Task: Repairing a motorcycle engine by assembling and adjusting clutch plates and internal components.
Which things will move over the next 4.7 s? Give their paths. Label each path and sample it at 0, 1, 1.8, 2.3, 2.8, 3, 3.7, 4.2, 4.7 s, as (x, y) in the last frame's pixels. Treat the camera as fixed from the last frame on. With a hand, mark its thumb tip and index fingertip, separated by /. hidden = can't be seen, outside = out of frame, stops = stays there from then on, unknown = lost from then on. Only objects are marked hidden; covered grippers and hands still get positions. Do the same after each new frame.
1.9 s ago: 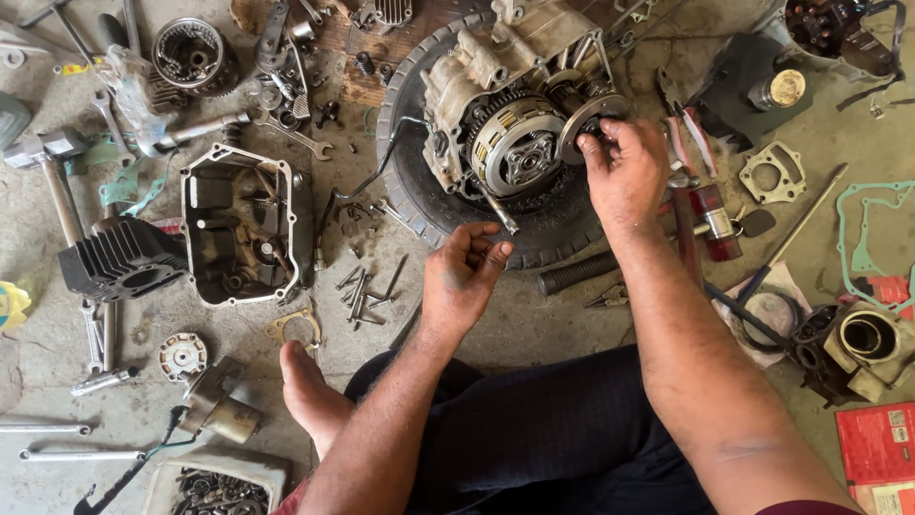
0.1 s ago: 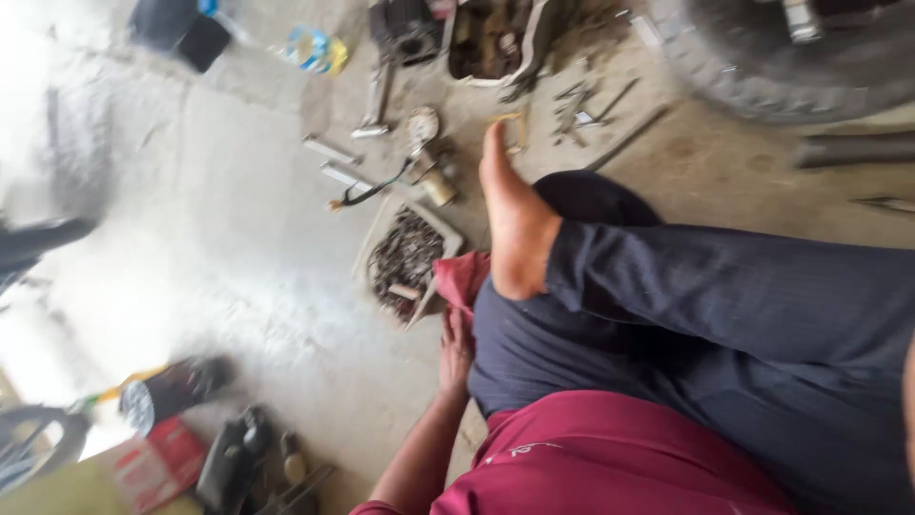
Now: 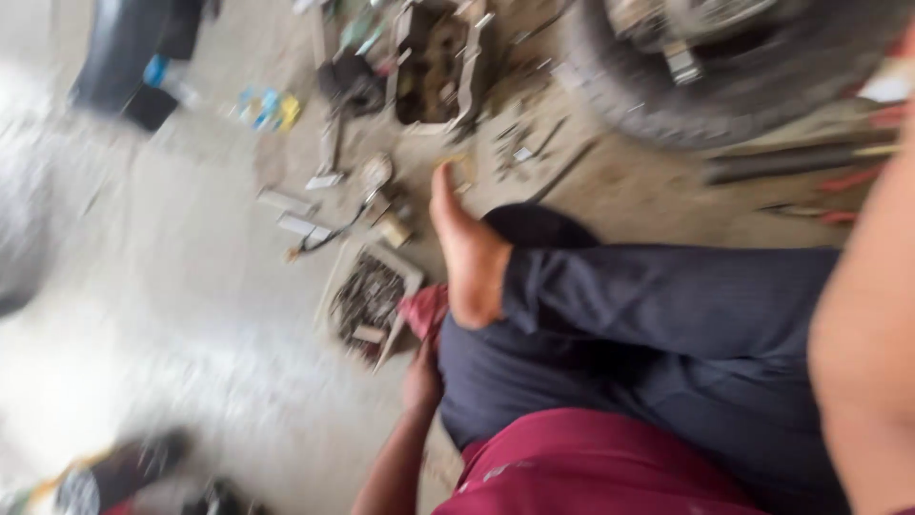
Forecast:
red cloth rag: (423, 309) (561, 224) (325, 217) (378, 264) (452, 343) stops
steel chisel rod: (563, 170) (563, 170) (563, 170) (563, 170) (563, 170) (563, 170) (540, 121) outside outside
left hand: (438, 372)/(431, 334) (497, 329)/(523, 216) (525, 265)/(497, 214) (413, 284)/(394, 241) (375, 340)/(375, 324) (531, 200)/(520, 183) (556, 143)/(539, 131) outside outside
right hand: (858, 6)/(847, 12) (547, 188)/(532, 173) (515, 193)/(473, 222) (516, 240)/(455, 266) outside outside outside outside outside

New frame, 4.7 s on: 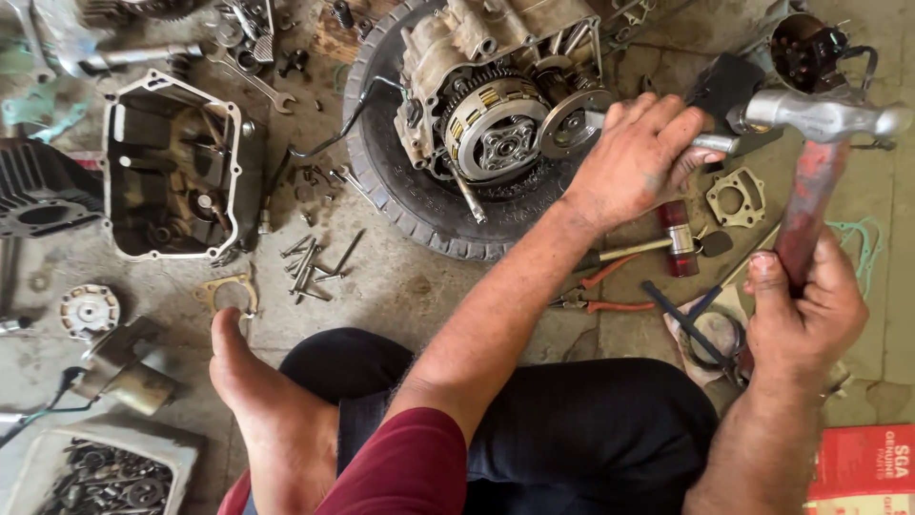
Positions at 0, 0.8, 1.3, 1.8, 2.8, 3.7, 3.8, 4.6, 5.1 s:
ball-peen hammer with red handle: (803, 222) (850, 265) (833, 247) (842, 244) hidden (836, 203) (827, 178) (756, 191) (789, 207)
steel chisel rod: (662, 132) (665, 130) (648, 144) (650, 138) (649, 264) (662, 124) (678, 151) (721, 120) (715, 125)
left hand: (714, 162)/(702, 126) (708, 158)/(697, 130) (690, 169)/(683, 144) (696, 163)/(680, 142) (742, 334)/(707, 313) (731, 164)/(723, 126) (717, 196)/(723, 144) (742, 135)/(738, 97) (745, 131)/(733, 103)
right hand: (761, 248)/(790, 218) (813, 266)/(818, 251) (800, 267)/(800, 252) (806, 252)/(804, 242) outside (767, 225)/(765, 213) (777, 215)/(774, 203) (766, 250)/(781, 213) (794, 288)/(819, 265)

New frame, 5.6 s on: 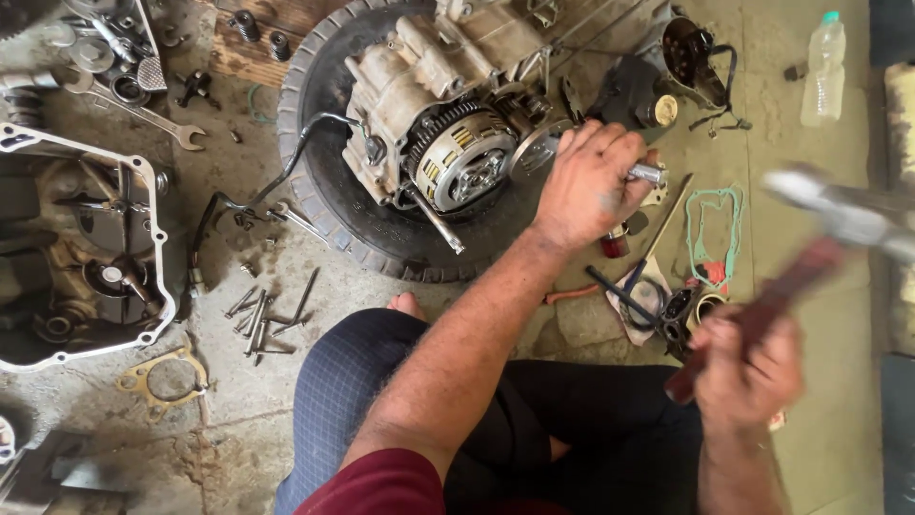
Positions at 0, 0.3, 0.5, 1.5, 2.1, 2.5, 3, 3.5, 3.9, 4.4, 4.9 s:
ball-peen hammer with red handle: (786, 286) (801, 302) (722, 279) (751, 292) (754, 299) (782, 345) (726, 297) (728, 311) (763, 336) (747, 406) (773, 416)
steel chisel rod: (608, 160) (603, 162) (605, 165) (596, 167) (595, 175) (597, 169) (607, 185) (576, 156) (589, 157) stops
left hand: (646, 178)/(640, 152) (639, 184)/(637, 156) (637, 187)/(635, 153) (629, 195)/(628, 160) (629, 206)/(629, 173) (629, 194)/(628, 163) (628, 206)/(642, 180) (615, 176)/(611, 147) (631, 170)/(619, 148) (636, 168)/(633, 138) (636, 169)/(630, 140)
right hand: (715, 317)/(723, 304) (724, 328)/(729, 322) (693, 318)/(704, 296) (713, 325)/(727, 299) (721, 317)/(739, 287) (774, 336)/(777, 324) (684, 324)/(699, 293) (688, 348)/(703, 312) (711, 366)/(735, 331) (775, 408)/(753, 407) (767, 375)/(761, 379)

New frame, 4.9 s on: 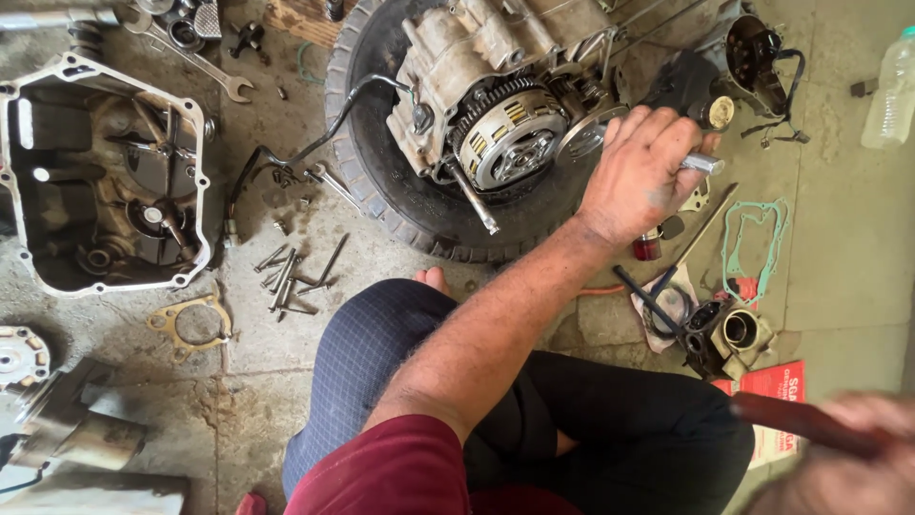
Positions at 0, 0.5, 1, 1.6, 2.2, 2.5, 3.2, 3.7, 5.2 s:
ball-peen hammer with red handle: (829, 432) (756, 287) (817, 393) (843, 421) (867, 426) (849, 419) (865, 388) (872, 426) (741, 303)
steel chisel rod: (661, 150) (660, 156) (669, 154) (671, 154) (672, 151) (676, 155) (672, 151) (683, 151) (676, 144)
left hand: (705, 169)/(704, 138) (700, 176)/(700, 153) (712, 172)/(709, 149) (714, 175)/(712, 152) (717, 168)/(705, 150) (727, 163)/(706, 157) (717, 170)/(710, 150) (717, 175)/(728, 146) (715, 184)/(723, 138)
right hand: (827, 390)/(819, 394) (714, 319)/(730, 300) (783, 371)/(802, 362) outside/(908, 439) (908, 442)/(889, 450) (800, 359)/(809, 358) (823, 401)/(811, 392) outside/(914, 428) (702, 334)/(700, 317)

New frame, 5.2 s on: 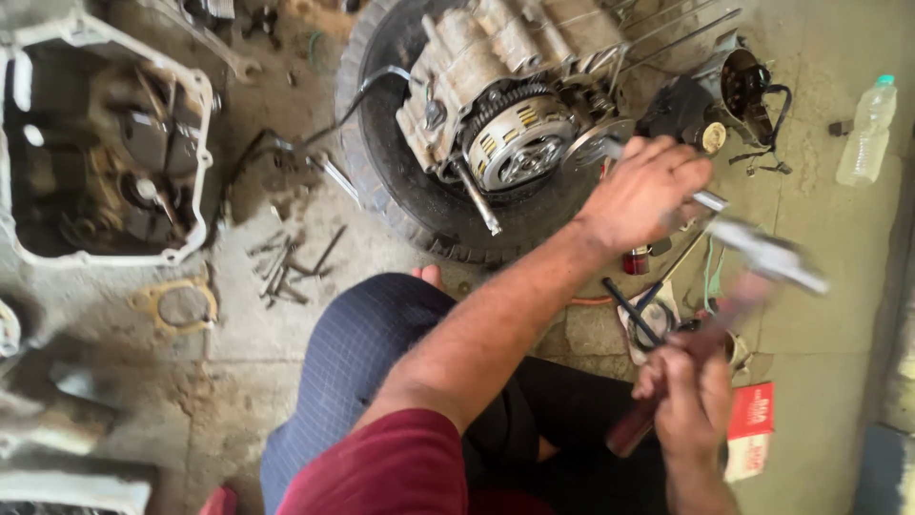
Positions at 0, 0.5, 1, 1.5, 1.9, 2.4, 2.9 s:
ball-peen hammer with red handle: (715, 329) (816, 412) (810, 453) (799, 342) (808, 367) (792, 400) (817, 409)
right hand: (677, 357)/(676, 340) (806, 416)/(785, 402) (884, 451)/(823, 447) (746, 360)/(738, 344) (782, 380)/(762, 373) (793, 418)/(776, 406) (827, 410)/(795, 398)

